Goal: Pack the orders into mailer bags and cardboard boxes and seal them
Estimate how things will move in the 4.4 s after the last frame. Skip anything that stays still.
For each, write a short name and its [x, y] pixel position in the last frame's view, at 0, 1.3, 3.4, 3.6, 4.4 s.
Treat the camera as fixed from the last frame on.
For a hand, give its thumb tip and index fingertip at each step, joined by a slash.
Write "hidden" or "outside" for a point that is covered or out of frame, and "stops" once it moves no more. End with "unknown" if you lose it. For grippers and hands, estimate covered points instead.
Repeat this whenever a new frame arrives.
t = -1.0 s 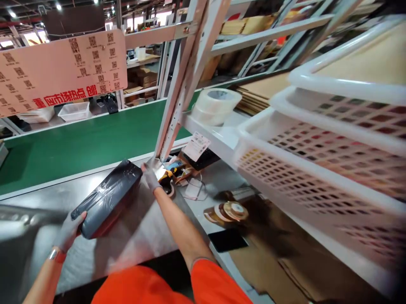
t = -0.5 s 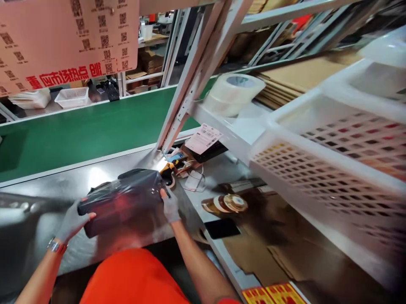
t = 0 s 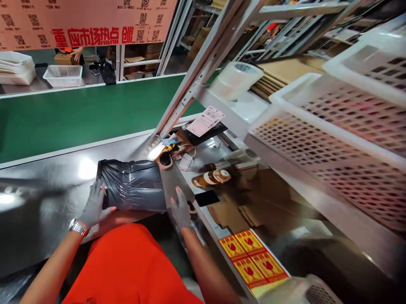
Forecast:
black plastic-wrapped parcel: [131, 186] [129, 186] [115, 178] [117, 177] [113, 177]
white shipping label: [206, 121] [206, 121] [206, 121] [206, 121] [178, 134]
left hand: [113, 207]/[105, 185] [105, 173]/[93, 170] unknown
right hand: [171, 198]/[173, 188] [151, 179]/[163, 171] [144, 187]/[139, 183] [160, 169]/[159, 168] [182, 133]/[184, 141]

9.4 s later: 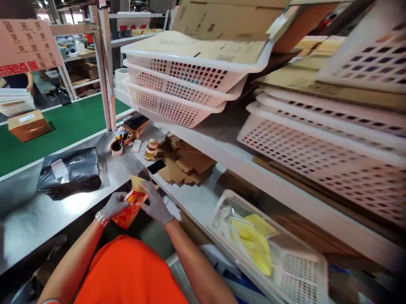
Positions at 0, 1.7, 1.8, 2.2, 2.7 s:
sheet of red and yellow fragile stickers: [130, 205] [84, 189] [83, 188] [88, 182] [61, 208]
single red and yellow fragile sticker: hidden hidden hidden [79, 184] [81, 160]
left hand: [135, 204]/[132, 204] [73, 174]/[72, 187] [74, 172]/[73, 185] [73, 174]/[72, 187] [34, 209]/[40, 217]
right hand: [138, 201]/[139, 186] [86, 178]/[85, 181] [85, 177]/[85, 180] [86, 180]/[85, 183] [82, 155]/[85, 157]

